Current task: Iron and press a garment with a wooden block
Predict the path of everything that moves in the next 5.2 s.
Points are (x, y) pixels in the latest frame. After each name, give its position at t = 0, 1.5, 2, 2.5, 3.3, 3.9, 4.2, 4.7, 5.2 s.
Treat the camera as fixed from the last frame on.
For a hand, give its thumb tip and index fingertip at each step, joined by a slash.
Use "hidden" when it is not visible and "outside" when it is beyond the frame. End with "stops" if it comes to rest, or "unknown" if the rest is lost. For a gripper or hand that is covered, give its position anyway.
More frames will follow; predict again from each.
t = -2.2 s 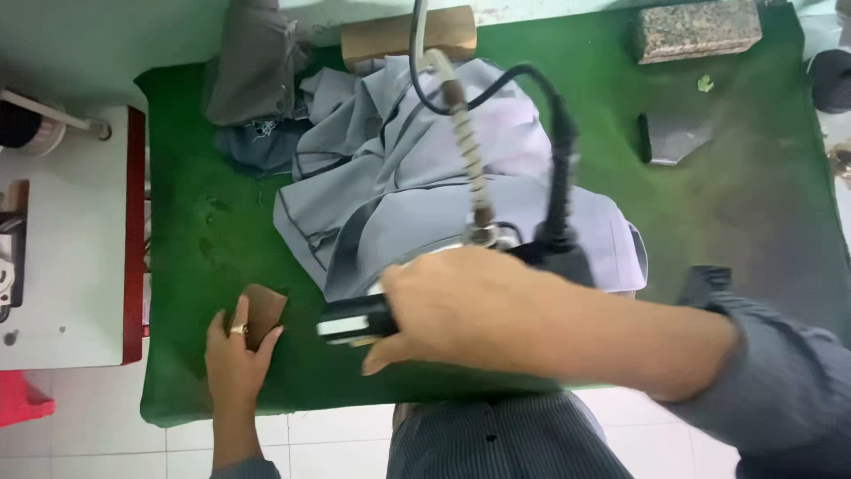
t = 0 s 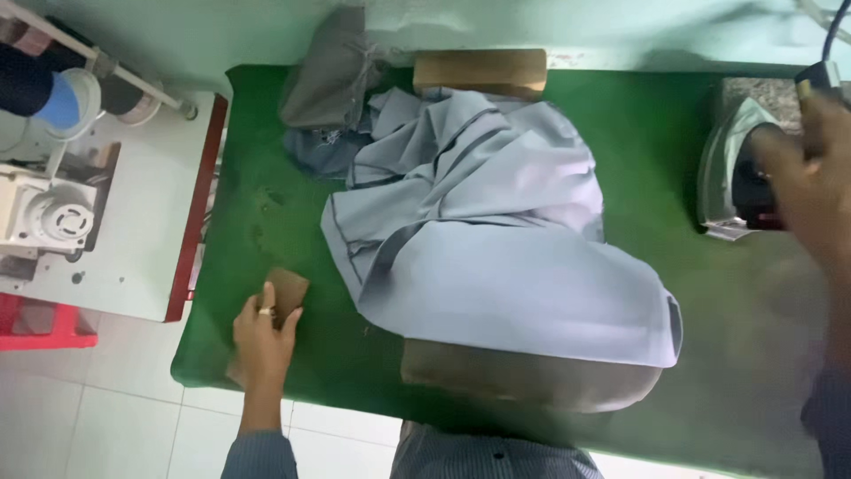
steam iron with black handle: (758, 166) outside stops
wooden pressing block: (269, 326) (294, 320) stops
light gray garment: (492, 246) (501, 268) (538, 266) (551, 198) (509, 253) (551, 112) (585, 117) (507, 235) (515, 242)
left hand: (302, 315)/(270, 287) (355, 322)/(353, 308) (436, 146)/(424, 180) (248, 108)/(249, 115) (387, 326)/(402, 312) unknown
right hand: (764, 139)/(802, 96) (668, 384)/(674, 366) (760, 346)/(738, 297) outside (713, 352)/(682, 315) outside unknown

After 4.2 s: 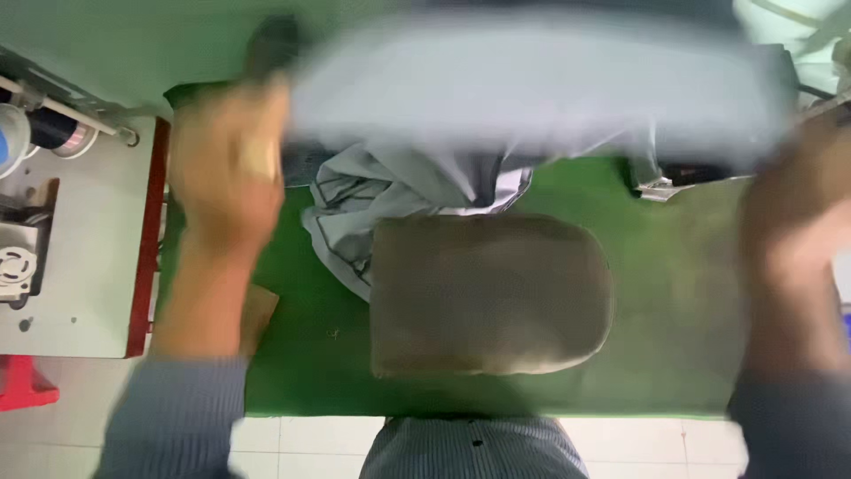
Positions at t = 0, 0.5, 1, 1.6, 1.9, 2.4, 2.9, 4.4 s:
steam iron with black handle: (685, 173) (685, 173) (685, 173) (685, 173) (685, 173) (654, 149) (467, 264) (637, 297)
wooden pressing block: (255, 322) (255, 322) (255, 322) (255, 322) (255, 322) (255, 322) (255, 322) (415, 323)
light gray garment: (505, 100) (458, 222) (466, 228) (462, 222) stops
left hand: (269, 128)/(279, 100) (358, 309)/(368, 283) (356, 313)/(366, 289) (501, 342)/(487, 274) (527, 346)/(508, 270) (425, 323)/(384, 266) (368, 327)/(371, 295) (449, 357)/(466, 311)

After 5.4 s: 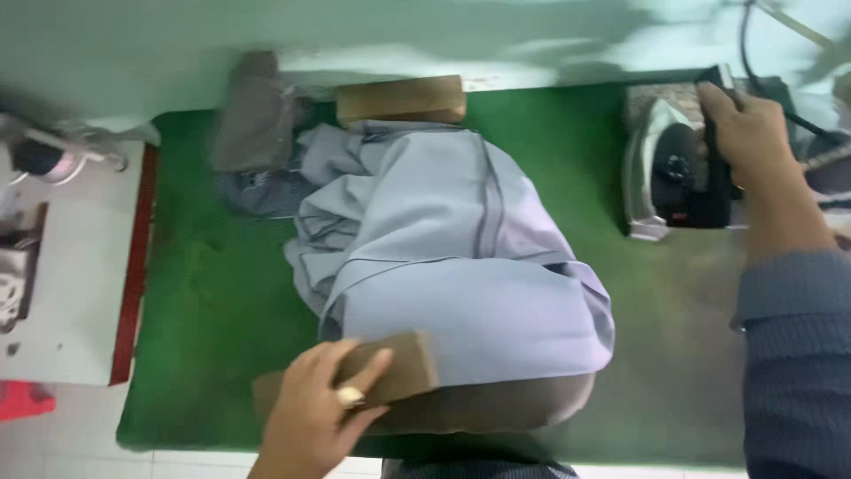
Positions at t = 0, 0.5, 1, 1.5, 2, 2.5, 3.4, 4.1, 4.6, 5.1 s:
wooden pressing block: (348, 381) (208, 362) (211, 373) stops
light gray garment: (449, 259) (449, 259) (434, 260) (200, 385) (81, 174) (224, 210) stops
light gray garment: hidden hidden hidden hidden (407, 195) (435, 194) (433, 263) (434, 301) (438, 298) (380, 169)
left hand: (384, 413)/(387, 358) (255, 354)/(230, 328) (278, 297)/(290, 302) (142, 316)/(135, 285) (38, 120)/(4, 89) (358, 281)/(368, 246) outside/(68, 289) (325, 336)/(295, 289) (285, 278)/(286, 260) outside
right hand: (701, 90)/(701, 122) (621, 191)/(639, 175) (577, 340)/(574, 323) outside (498, 203)/(528, 183) (492, 205)/(508, 192) outside (408, 410)/(416, 367) (569, 317)/(549, 281) unknown

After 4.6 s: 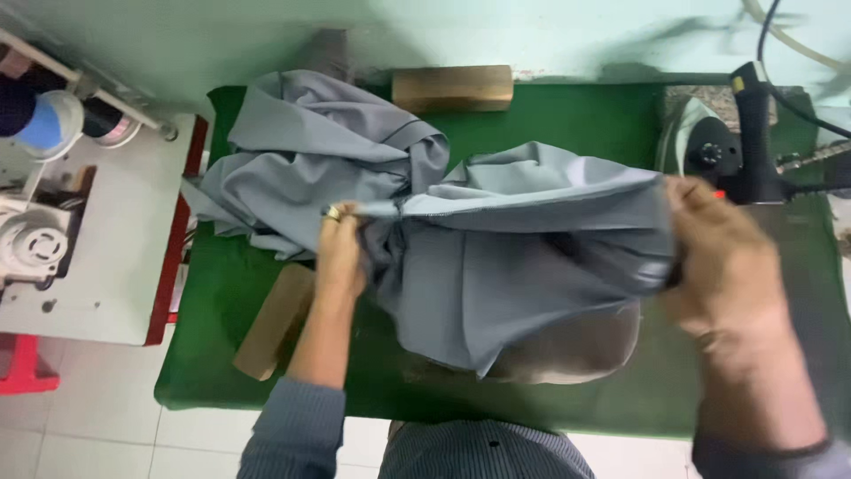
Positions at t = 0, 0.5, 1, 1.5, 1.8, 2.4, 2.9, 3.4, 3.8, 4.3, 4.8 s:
light gray garment: (512, 246) (478, 119) (495, 225) (515, 259) (506, 247) (526, 201) (474, 185) (498, 255) (518, 259) (522, 265) (509, 277)
brown padded pressing board: (552, 339) (552, 339) (552, 339) (552, 339) (552, 339) (552, 339) (552, 339) (552, 339) (552, 339) (609, 348) (677, 308)
left hand: (361, 229)/(363, 212) outside (374, 331)/(393, 311) (394, 351)/(400, 333) (401, 361)/(405, 349) (397, 239)/(395, 237) (366, 269)/(362, 291) (393, 388)/(392, 378) (452, 415)/(429, 418) (399, 270)/(426, 248) (397, 350)/(400, 346)

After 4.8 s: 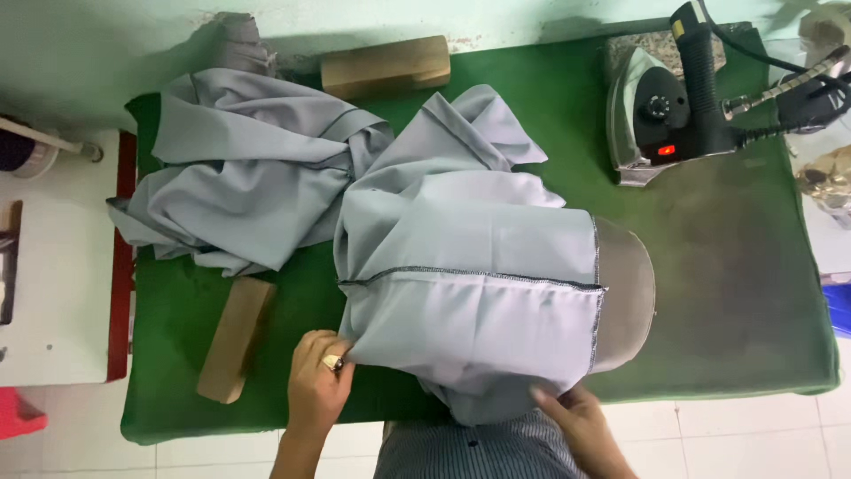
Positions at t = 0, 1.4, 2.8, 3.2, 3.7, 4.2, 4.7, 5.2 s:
steam iron with black handle: (669, 109) (669, 109) (671, 109) (723, 210) (680, 324) (546, 304) (460, 316) (571, 292)
left hand: (349, 357)/(350, 353) (501, 307)/(505, 307) (609, 336)/(595, 298) (609, 341)/(593, 297) (565, 368)/(563, 315) (410, 359)/(386, 305) (341, 361)/(350, 371) (428, 320)/(420, 286)
right hand: (542, 400)/(539, 375) (527, 313)/(526, 310) (673, 59)/(699, 75) (758, 162)/(784, 207) (675, 352)/(748, 346) (481, 346)/(546, 317) (369, 372)/(428, 325) (510, 341)/(579, 316)

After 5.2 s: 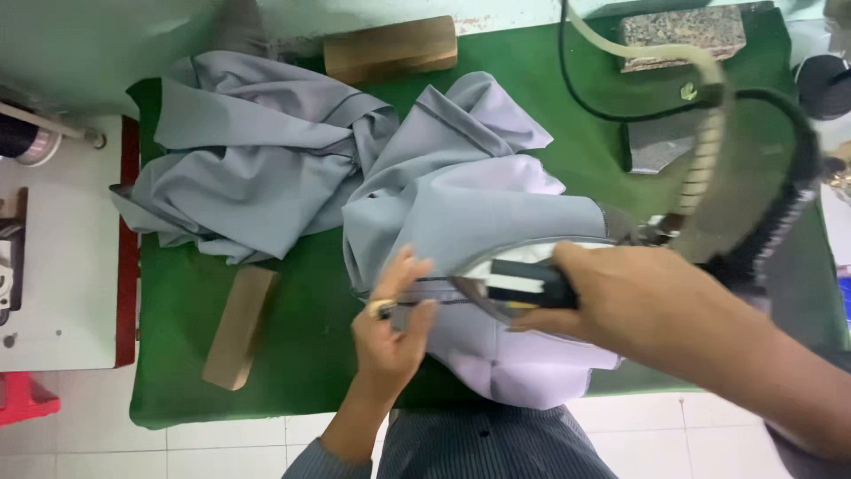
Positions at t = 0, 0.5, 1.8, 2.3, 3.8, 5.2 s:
steam iron with black handle: (578, 282) (630, 286) (522, 272) (542, 271) (668, 279) outside
wooden pressing block: (241, 327) (241, 327) (241, 327) (241, 327) (390, 281) (582, 279)
left hand: (432, 310)/(424, 275) (500, 336)/(463, 236) (413, 351)/(388, 308) (348, 285)/(362, 221) (400, 324)/(393, 263) (638, 302)/(678, 268)
right hand: (516, 332)/(588, 307) (598, 342)/(651, 310) (420, 325)/(499, 302) (461, 321)/(533, 294) (559, 283)/(621, 292) (784, 282)/(829, 302)

